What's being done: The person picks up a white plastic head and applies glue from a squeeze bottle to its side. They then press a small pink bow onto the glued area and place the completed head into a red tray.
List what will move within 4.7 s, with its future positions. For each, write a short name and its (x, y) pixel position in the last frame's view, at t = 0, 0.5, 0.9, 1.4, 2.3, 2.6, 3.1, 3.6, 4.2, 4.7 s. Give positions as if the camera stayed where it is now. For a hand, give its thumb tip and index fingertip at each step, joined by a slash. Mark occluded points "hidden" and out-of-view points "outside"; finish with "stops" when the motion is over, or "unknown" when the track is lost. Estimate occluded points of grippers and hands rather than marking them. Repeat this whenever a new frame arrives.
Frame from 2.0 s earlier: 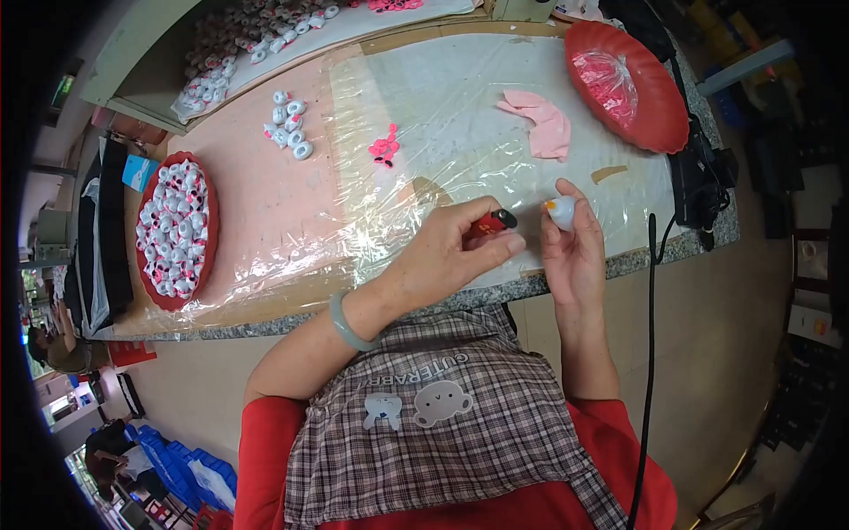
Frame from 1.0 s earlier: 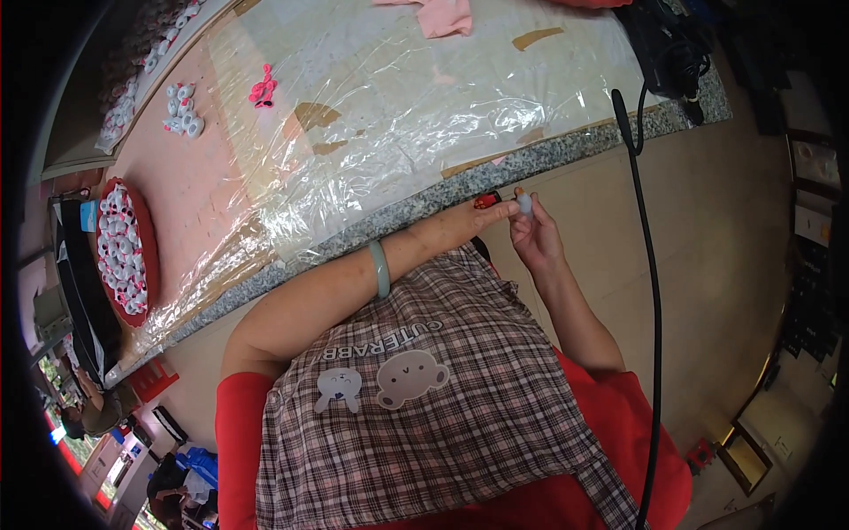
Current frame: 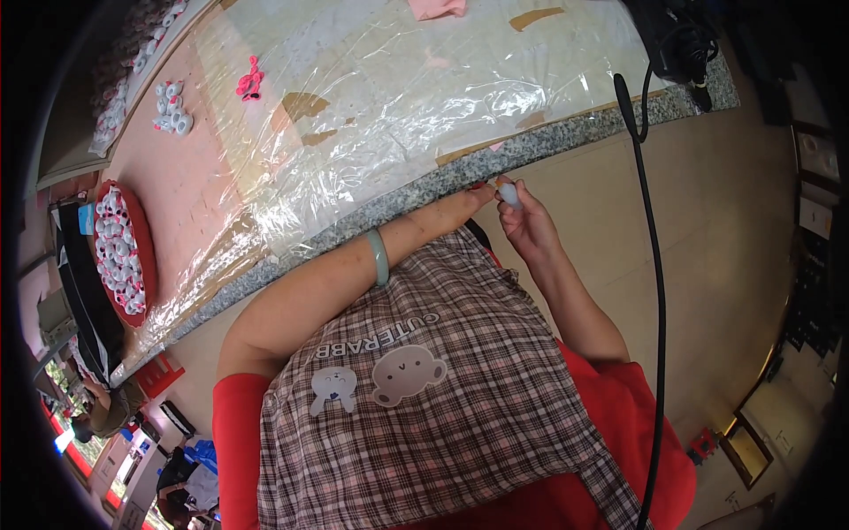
red lighter: (478, 187) (476, 186) (478, 187) (478, 186) (476, 187) (478, 186) (494, 262) (362, 61) (262, 69) (262, 69)
glue squeeze bottle with orange nozzle: (508, 193) (512, 195) (511, 195) (511, 194) (518, 194) (525, 191) (567, 206) (509, 194) (366, 128) (300, 106)
white plastic cat head: (175, 117) (175, 117) (175, 117) (175, 117) (175, 117) (175, 117) (175, 117) (175, 117) (187, 154) (206, 200)
left hand: (490, 193)/(490, 195) (503, 194)/(483, 194) (505, 193)/(487, 192) (498, 193)/(483, 195) (498, 190)/(486, 192) (501, 194)/(488, 174) (485, 263)/(496, 252) (402, 75)/(411, 48) (206, 128)/(193, 118) (203, 210)/(207, 166)
right hand: (523, 180)/(500, 178) (527, 181)/(507, 179) (525, 180)/(505, 179) (525, 180)/(504, 178) (532, 179)/(512, 177) (538, 178)/(518, 174) (576, 182)/(553, 184) (521, 148)/(478, 162) (373, 79)/(351, 99) (297, 81)/(294, 68)

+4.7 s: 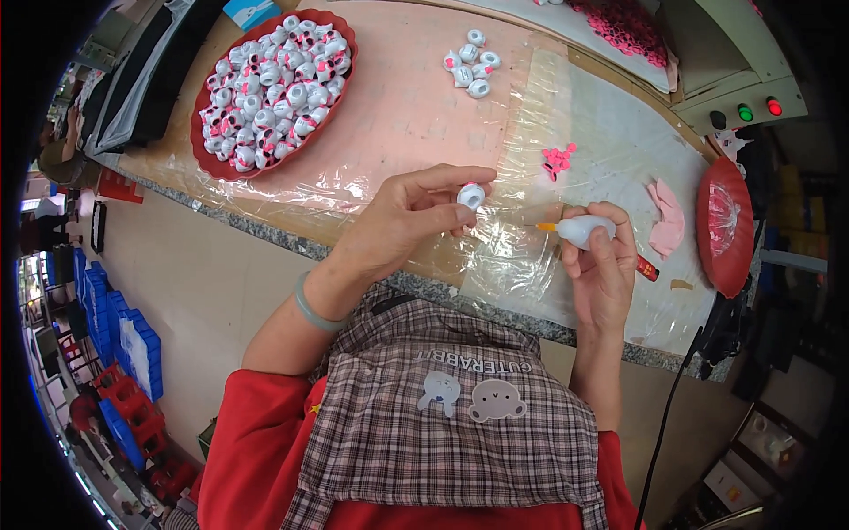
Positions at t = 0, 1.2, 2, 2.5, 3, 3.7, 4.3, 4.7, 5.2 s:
glue squeeze bottle with orange nozzle: (581, 231) (574, 238) (575, 249) (571, 248) (565, 249) (568, 255) (565, 251) (561, 251) (572, 254)
white plastic cat head: (471, 197) (476, 217) (481, 225) stops
left hand: (475, 209)/(491, 176) (471, 236)/(482, 201) (479, 241)/(490, 206) (476, 240)/(488, 206) (480, 241)/(492, 209) (473, 239)/(489, 213) stops
right hand: (599, 226)/(594, 205) (593, 239)/(601, 201) (591, 260)/(604, 215) (585, 257)/(600, 214) (580, 258)/(592, 213) (577, 267)/(599, 226) (577, 263)/(593, 219) (574, 262)/(589, 220) (588, 266)/(603, 222)

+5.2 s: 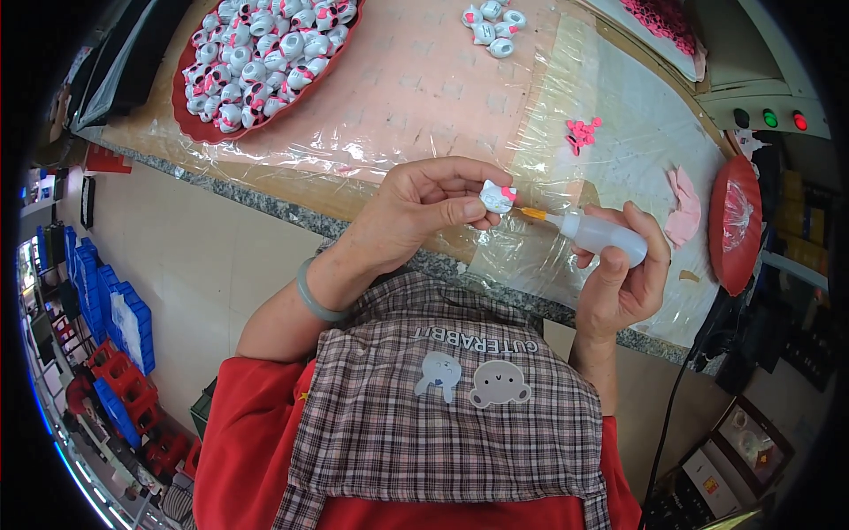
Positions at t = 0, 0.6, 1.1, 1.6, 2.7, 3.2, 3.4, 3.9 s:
glue squeeze bottle with orange nozzle: (597, 236) (598, 235) (597, 238) (590, 233) (631, 201) (580, 168) (601, 175) (616, 152)
white plastic cat head: (497, 196) (498, 199) (495, 193) (496, 198) (505, 201) (498, 198) (518, 204) (504, 185)
left hand: (485, 204)/(505, 181) (484, 205)/(504, 182) (480, 201)/(502, 180) (483, 204)/(503, 181) (492, 207)/(511, 182) (485, 209)/(505, 185) (506, 218)/(529, 193) (496, 193)/(517, 174)
right hand: (615, 252)/(631, 205) (612, 248)/(631, 204) (611, 253)/(631, 207) (607, 246)/(620, 201) (601, 191)/(613, 181) (588, 169)/(570, 149) (607, 181)/(593, 157) (572, 148)/(578, 139)

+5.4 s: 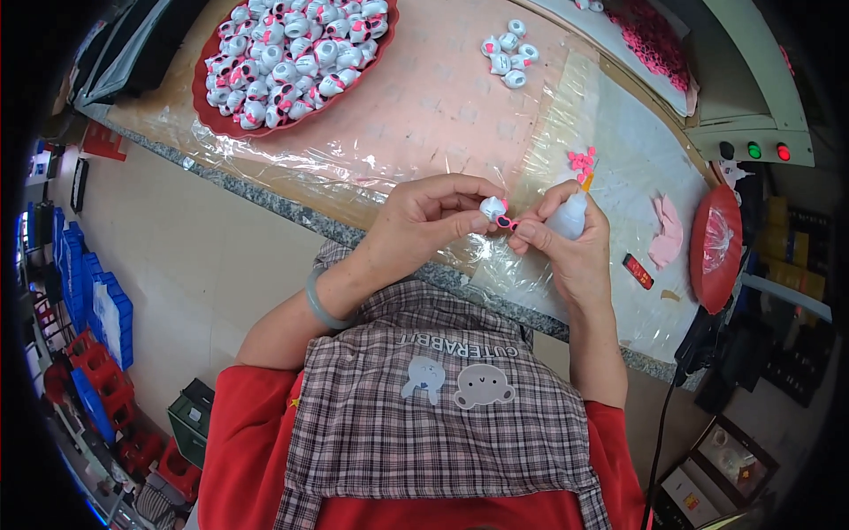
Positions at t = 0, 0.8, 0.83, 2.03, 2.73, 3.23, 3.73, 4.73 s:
glue squeeze bottle with orange nozzle: (569, 215) (550, 222) (548, 225) (522, 230) (522, 228) (519, 229) (525, 219) (528, 227)
white plastic cat head: (494, 208) (487, 212) (486, 212) (474, 206) (475, 206) (478, 209) (480, 201) hidden
small pink toy sunglasses: (507, 223) (496, 219) (495, 219) (478, 215) (479, 215) hidden hidden hidden
left hand: (484, 219)/(497, 192) (483, 226)/(496, 199) (483, 227)/(496, 199) (465, 214)/(475, 187) (468, 214)/(479, 189) (473, 219)/(479, 194) (473, 210)/(483, 188) (483, 66)/(497, 52)
right hand: (523, 222)/(545, 211) (505, 220)/(525, 218) (503, 220)/(524, 219) (486, 217)/(497, 202) (488, 216)/(497, 202) (485, 217)/(498, 203) (492, 209)/(500, 195) (494, 216)/(502, 211)

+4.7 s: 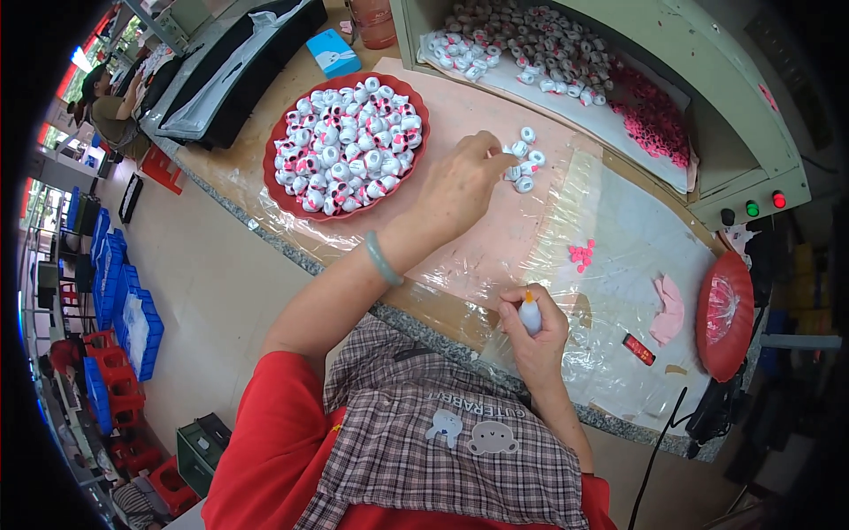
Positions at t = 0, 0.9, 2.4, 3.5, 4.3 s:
glue squeeze bottle with orange nozzle: (529, 314) (539, 297) (546, 275) hidden (517, 222)
white plastic cat head: (511, 171) (472, 222) (459, 342) hidden (479, 339)
left hand: (496, 177)/(507, 163) (468, 239)/(478, 218) (455, 346)/(465, 332) (463, 352)/(477, 333) (473, 340)/(483, 326)
right hand: (501, 305)/(508, 300) (515, 291)/(518, 275) (550, 281)/(555, 245) (539, 234)/(520, 222) (530, 210)/(514, 188)

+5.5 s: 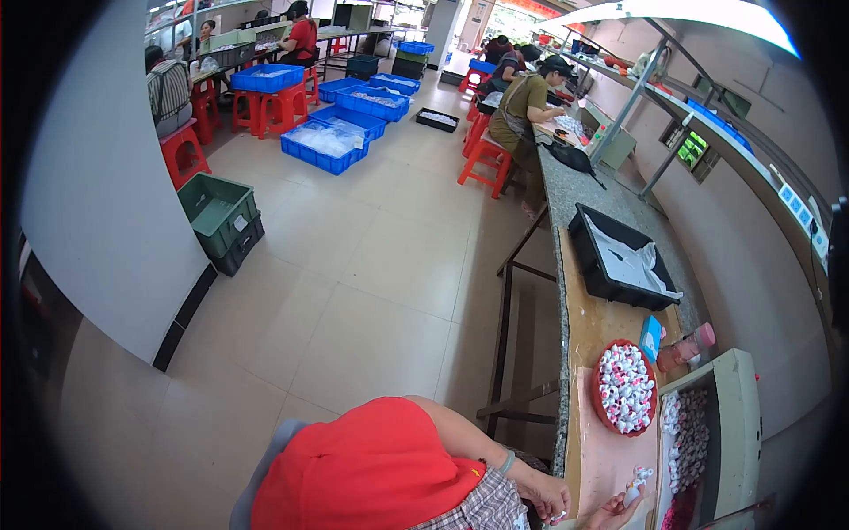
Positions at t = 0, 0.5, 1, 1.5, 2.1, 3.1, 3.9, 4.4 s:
glue squeeze bottle with orange nozzle: (631, 494) (620, 520) stops
white plastic cat head: (557, 517) (591, 499) (604, 494) stops
left hand: (559, 519)/(563, 519) (591, 498)/(594, 503) (603, 491)/(609, 492) stops
right hand: (639, 497)/(640, 488) (630, 523)/(634, 512) (633, 529)/(636, 521) (626, 527)/(635, 522) stops

